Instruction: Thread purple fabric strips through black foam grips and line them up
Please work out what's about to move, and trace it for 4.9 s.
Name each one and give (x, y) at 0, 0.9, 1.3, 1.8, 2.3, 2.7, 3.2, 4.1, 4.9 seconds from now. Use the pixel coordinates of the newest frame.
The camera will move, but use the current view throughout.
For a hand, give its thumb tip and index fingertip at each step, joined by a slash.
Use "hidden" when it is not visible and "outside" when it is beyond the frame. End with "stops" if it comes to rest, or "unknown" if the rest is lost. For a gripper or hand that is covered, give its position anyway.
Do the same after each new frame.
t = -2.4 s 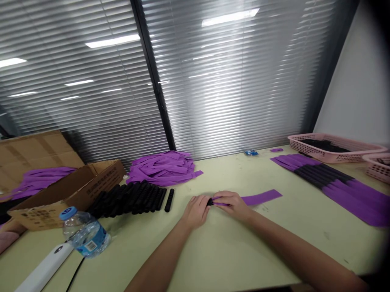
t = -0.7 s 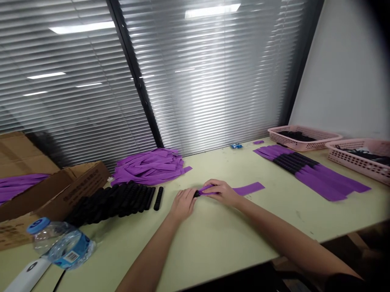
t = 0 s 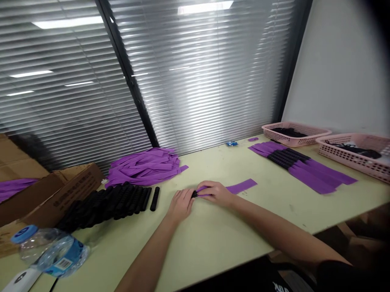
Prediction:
black foam grip: (194, 194) (197, 196) (196, 194) (194, 194) (194, 191) (192, 192) (192, 188) (191, 186) (200, 189)
purple fabric strip: (232, 190) (231, 188) (232, 186) (230, 189) (230, 185) (231, 185) (235, 186) (209, 177) (220, 175)
left hand: (194, 198)/(196, 190) (195, 200)/(198, 192) (195, 198)/(197, 190) (193, 198)/(194, 190) (193, 196)/(193, 188) (192, 196)/(191, 189) (188, 193)/(189, 187) (189, 192)/(188, 187) (199, 196)/(195, 190)
right hand: (202, 197)/(197, 196) (202, 199)/(199, 198) (204, 196)/(199, 194) (202, 199)/(198, 196) (203, 196)/(197, 193) (205, 192)/(199, 190) (205, 191)/(200, 188) (203, 185)/(200, 179) (203, 179)/(206, 184)

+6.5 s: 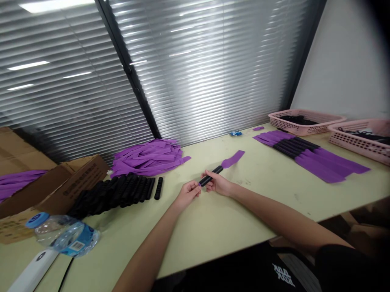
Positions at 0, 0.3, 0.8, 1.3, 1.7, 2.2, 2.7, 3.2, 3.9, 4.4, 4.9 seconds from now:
black foam grip: (210, 176) (210, 176) (210, 177) (209, 176) (211, 174) (214, 170) (218, 168) (217, 180) (209, 206) (216, 210) (214, 192)
purple fabric strip: (226, 164) (225, 163) (225, 164) (224, 163) (224, 162) (224, 158) (223, 161) (213, 168) (198, 184) (198, 191) (196, 180)
left hand: (203, 186)/(198, 191) (204, 187)/(199, 191) (202, 185)/(198, 190) (202, 186)/(198, 190) (201, 184)/(198, 189) (203, 185)/(198, 190) (205, 188)/(202, 194) (201, 186)/(206, 190) (198, 181)/(199, 177) (190, 178)/(184, 168) (166, 170)/(167, 167)
right hand: (205, 171)/(202, 178) (205, 169)/(203, 178) (203, 172)/(205, 181) (206, 166)/(203, 178) (207, 164)/(201, 174) (211, 160)/(209, 171) (212, 161)/(215, 168) (209, 182)/(213, 185) (196, 211)/(205, 205) (203, 217)/(216, 212) (204, 191)/(210, 194)

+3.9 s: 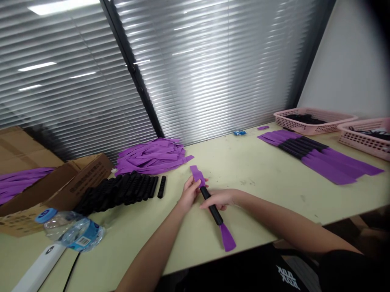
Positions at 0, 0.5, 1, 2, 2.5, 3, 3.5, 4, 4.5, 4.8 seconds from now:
black foam grip: (212, 206) (219, 210) (218, 192) (214, 175) (220, 169) (226, 164) (225, 162) (225, 161) (227, 164) (216, 165)
purple fabric strip: (202, 183) (201, 191) (199, 180) (220, 162) (224, 161) (219, 172) (219, 173) (226, 160) (221, 170) (216, 165)
left hand: (202, 180)/(202, 177) (193, 177)/(187, 167) (170, 169)/(170, 166) (208, 190)/(207, 183) (208, 186)/(205, 179) (209, 187)/(206, 181) (209, 191)/(207, 183) (207, 187)/(209, 184) (206, 188)/(204, 183) (185, 177)/(183, 174)
right hand: (199, 211)/(209, 204) (206, 216)/(220, 212) (207, 191)/(214, 194) (211, 169)/(213, 175) unknown

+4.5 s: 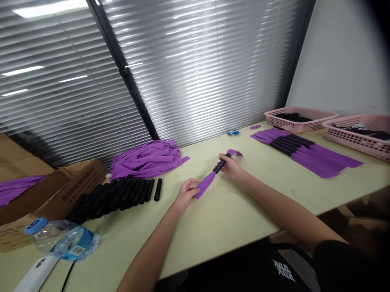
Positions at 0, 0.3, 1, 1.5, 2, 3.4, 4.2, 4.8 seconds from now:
black foam grip: (221, 164) (211, 166) (208, 173) (206, 178) (208, 179) (216, 173) stops
purple fabric strip: (216, 170) (211, 166) (208, 173) (212, 176) (213, 176) (214, 174) stops
left hand: (201, 189)/(199, 183) (181, 178)/(179, 176) (172, 179)/(174, 173) (192, 186)/(192, 176) (198, 187)/(197, 184) (181, 181)/(177, 191) (185, 182)/(185, 180) (172, 180)/(175, 177)
right hand: (220, 155)/(221, 155) (227, 151)/(227, 151) (237, 149)/(237, 143) (203, 182)/(201, 177) (202, 186)/(205, 178) (214, 166)/(213, 161) (296, 140)/(276, 135) (225, 153)/(221, 154)

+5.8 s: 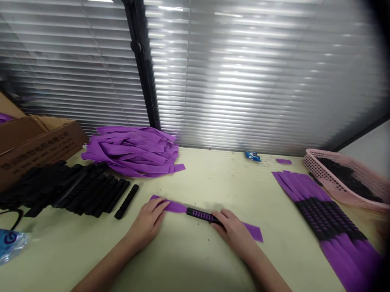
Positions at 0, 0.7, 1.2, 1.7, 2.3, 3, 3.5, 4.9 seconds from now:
black foam grip: (203, 216) (316, 221) (309, 219) (305, 221) stops
purple fabric strip: (204, 216) (316, 223) (310, 220) (306, 221) stops
black foam grip: (127, 201) (127, 201) (127, 201) (127, 198) (179, 218) (179, 218) (195, 218) (188, 212)
purple fabric strip: hidden hidden hidden hidden (153, 173) (174, 175) (198, 190) (200, 195)
left hand: (164, 214)/(170, 203) (164, 215)/(168, 202) (163, 215)/(168, 203) (148, 205)/(144, 191) (141, 195)/(143, 183) (171, 194)/(176, 182) (178, 213)/(187, 203) (172, 218)/(167, 199)
right hand: (215, 223)/(210, 216) (309, 219)/(316, 220) (307, 226)/(313, 230) (283, 211)/(289, 207) (215, 226)/(209, 217) (206, 240)/(196, 223) (203, 240)/(188, 227) (191, 215)/(187, 205)

